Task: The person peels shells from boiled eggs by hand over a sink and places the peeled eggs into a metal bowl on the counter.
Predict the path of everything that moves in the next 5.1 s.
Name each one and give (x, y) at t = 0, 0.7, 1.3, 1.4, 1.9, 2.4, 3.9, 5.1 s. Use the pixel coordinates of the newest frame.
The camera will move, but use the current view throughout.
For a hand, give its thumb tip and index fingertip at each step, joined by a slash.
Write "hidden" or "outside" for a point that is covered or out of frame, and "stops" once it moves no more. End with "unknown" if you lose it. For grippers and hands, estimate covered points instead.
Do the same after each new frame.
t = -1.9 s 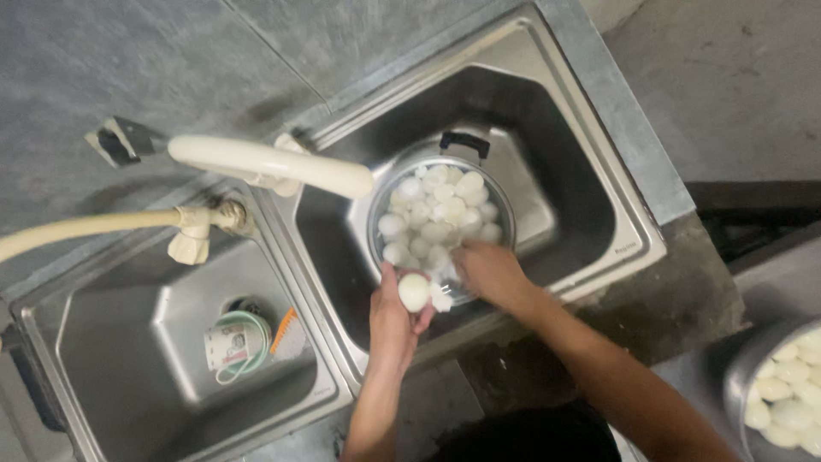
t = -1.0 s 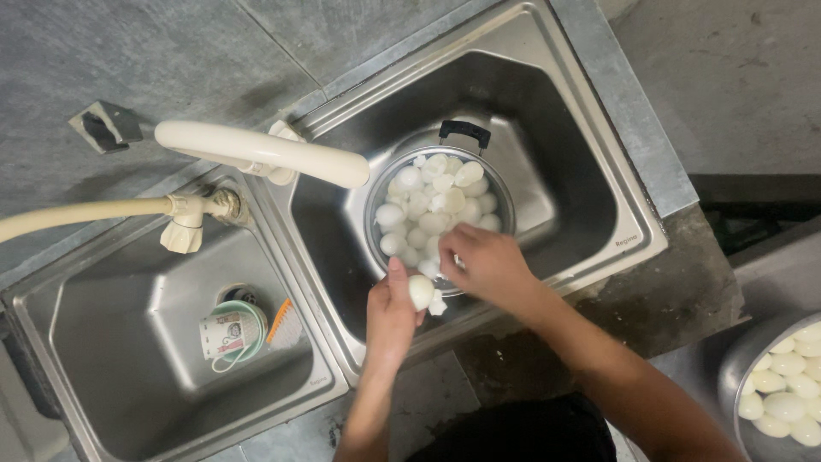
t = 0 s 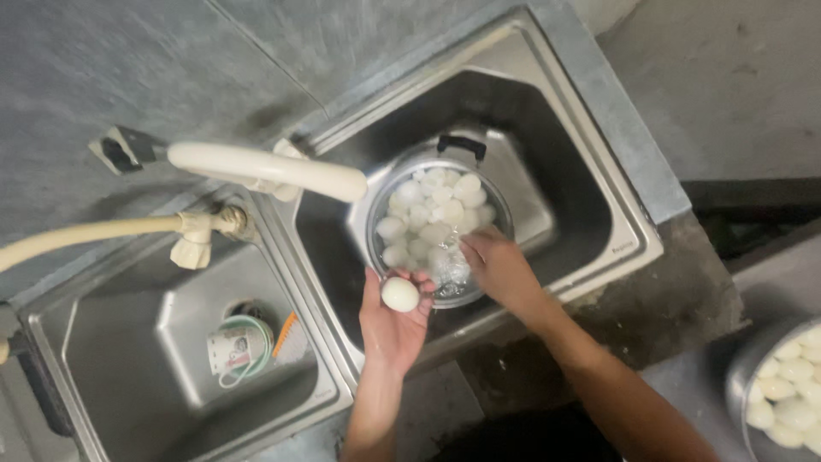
white boiled egg: (400, 294) (421, 277) (423, 294) (408, 288) (408, 283) (435, 268) hidden hidden
white boiled egg: hidden hidden hidden hidden hidden hidden (437, 263) (455, 296)
left hand: (368, 268)/(402, 278) (414, 276)/(413, 267) (401, 269)/(433, 279) (384, 266)/(418, 272) (384, 265)/(417, 274) (424, 249)/(411, 235) (414, 275)/(429, 275) (464, 312)/(444, 269)
right hand: (462, 243)/(460, 231) (432, 301)/(430, 257) (449, 276)/(435, 269) (456, 256)/(449, 239) (438, 268)/(430, 248) (437, 269)/(433, 245) (443, 285)/(439, 239) (460, 297)/(451, 269)

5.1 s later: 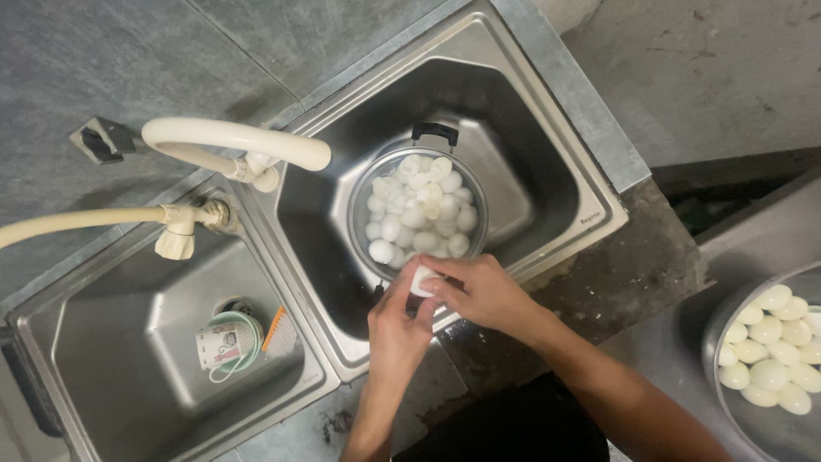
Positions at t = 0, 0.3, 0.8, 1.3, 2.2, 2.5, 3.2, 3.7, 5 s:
white boiled egg: (426, 280) (422, 282) (410, 275) (382, 274) (407, 292) (400, 297) (382, 268) (408, 260) hidden
left hand: (436, 296)/(414, 254) (432, 297)/(409, 259) (419, 290)/(399, 255) (376, 282)/(377, 254) (361, 266)/(392, 261) (360, 259)/(399, 267) (344, 263)/(384, 251) (376, 253)/(403, 243) (413, 255)/(440, 274)
right hand: (430, 281)/(422, 255) (435, 271)/(426, 264) (421, 269)/(414, 262) (437, 248)/(436, 238) (415, 303)/(400, 270) (440, 275)/(426, 262) (402, 294)/(390, 257) (406, 285)/(399, 237) (449, 306)/(443, 267)

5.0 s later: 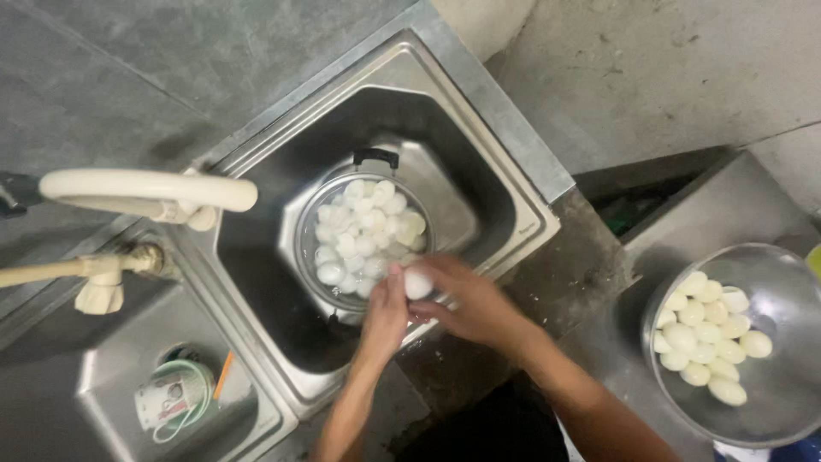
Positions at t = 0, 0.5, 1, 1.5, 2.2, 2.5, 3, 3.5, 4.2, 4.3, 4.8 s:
white boiled egg: (416, 282) (383, 286) (394, 286) (372, 287) (356, 317) (339, 318) (370, 292) (369, 305) (373, 295) (377, 293) (373, 287)
left hand: (389, 266)/(416, 283) (397, 304)/(361, 267) (409, 303)/(379, 266) (373, 304)/(363, 266) (342, 301)/(307, 282) (325, 291)/(326, 288) (332, 289)/(363, 274) (319, 291)/(357, 290) (347, 275)/(380, 278) (354, 277)/(378, 271) (363, 287)/(367, 267)
right hand: (426, 314)/(418, 276) (387, 282)/(384, 278) (407, 280)/(402, 267) (400, 260)/(399, 259) (375, 318)/(361, 301) (396, 266)/(383, 267) (381, 313)/(371, 262) (387, 310)/(374, 283) (422, 254)/(433, 219) (408, 267)/(418, 226) (409, 282)/(398, 261)

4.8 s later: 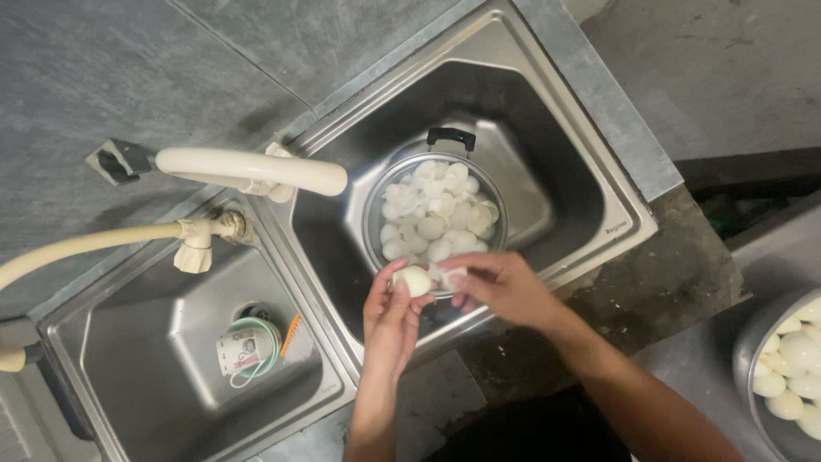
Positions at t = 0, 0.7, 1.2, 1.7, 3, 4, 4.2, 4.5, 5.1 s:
white boiled egg: (412, 281) (442, 261) hidden hidden hidden hidden hidden hidden hidden
white boiled egg: hidden hidden (384, 265) (453, 279) (436, 289) (397, 275) (395, 278) (415, 282) (416, 280)
left hand: (401, 282)/(406, 260) (420, 255)/(407, 241) (390, 259)/(381, 247) (427, 276)/(445, 302) (445, 308)/(423, 265) (402, 286)/(384, 248) (370, 276)/(383, 260) (390, 276)/(407, 263) (391, 275)/(408, 256)
right hand: (450, 279)/(439, 256) (439, 271)/(440, 254) (735, 272)/(723, 266) (457, 298)/(456, 251) (441, 295)/(434, 261) (441, 250)/(450, 246) (438, 250)/(442, 236) (420, 294)/(410, 260) (433, 291)/(428, 276)

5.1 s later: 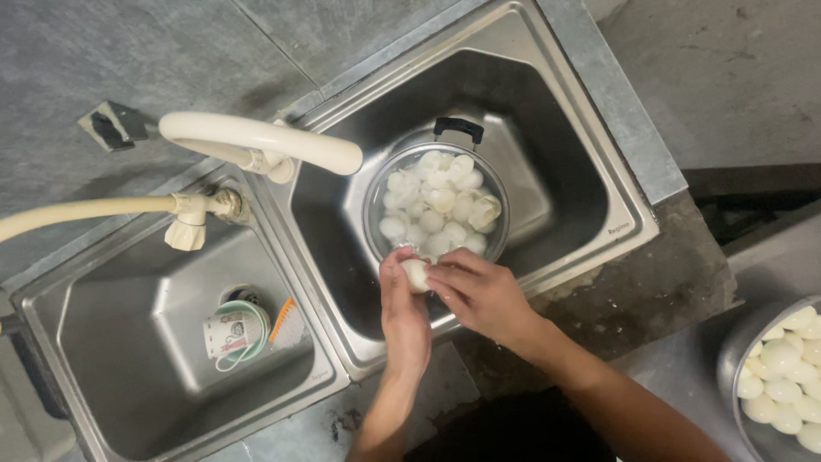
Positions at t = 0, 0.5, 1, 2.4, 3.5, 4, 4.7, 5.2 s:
white boiled egg: (416, 275) (414, 278) (402, 279) (407, 299) (398, 294) (391, 276) (410, 272) (414, 267)
left hand: (390, 268)/(408, 250) (403, 271)/(410, 246) (380, 270)/(395, 256) (365, 263)/(396, 248) (360, 266)/(399, 270) (372, 257)/(411, 257) (393, 265)/(416, 267) (402, 265)/(419, 272)
right hand: (433, 286)/(429, 271) (443, 273)/(446, 266) (430, 273)/(427, 259) (416, 306)/(401, 279) (426, 280)/(414, 269) (477, 216)/(481, 188) (430, 284)/(422, 263) (420, 289)/(425, 267)

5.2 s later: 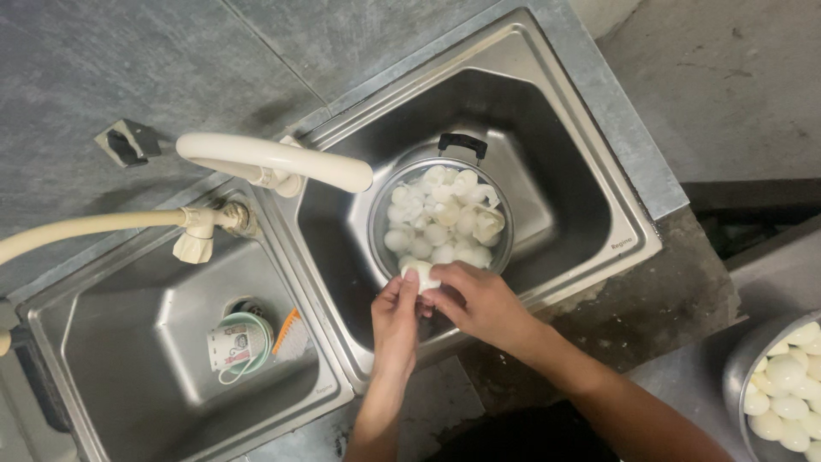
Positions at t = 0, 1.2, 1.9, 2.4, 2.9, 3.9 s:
white boiled egg: (421, 276) (425, 278) (428, 261) (472, 248) hidden hidden
left hand: (408, 274)/(425, 280) (420, 283)/(418, 264) (415, 260)/(412, 255) (400, 244)/(387, 228) (374, 257)/(371, 246) (385, 237)/(399, 241)
right hand: (427, 298)/(432, 276) (451, 280)/(440, 261) (418, 282)/(413, 252) (465, 260)/(460, 247) (487, 287)/(486, 257) (449, 287)/(443, 270)

